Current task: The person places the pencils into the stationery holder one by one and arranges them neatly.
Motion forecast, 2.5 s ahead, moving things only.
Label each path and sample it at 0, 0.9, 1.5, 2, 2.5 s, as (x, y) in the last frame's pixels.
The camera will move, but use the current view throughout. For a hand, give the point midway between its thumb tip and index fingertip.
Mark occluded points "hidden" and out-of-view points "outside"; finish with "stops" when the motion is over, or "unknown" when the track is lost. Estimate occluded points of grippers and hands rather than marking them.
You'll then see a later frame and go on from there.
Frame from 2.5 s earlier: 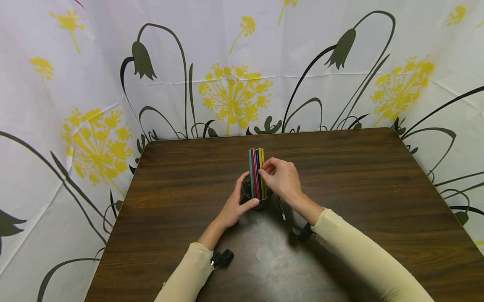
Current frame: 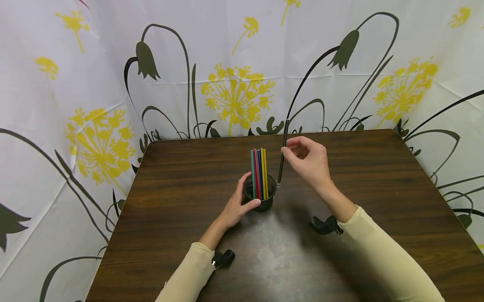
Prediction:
dark pencil with a white eraser: (283, 154) (261, 178) stops
right hand: (273, 148) (253, 179) (252, 175) stops

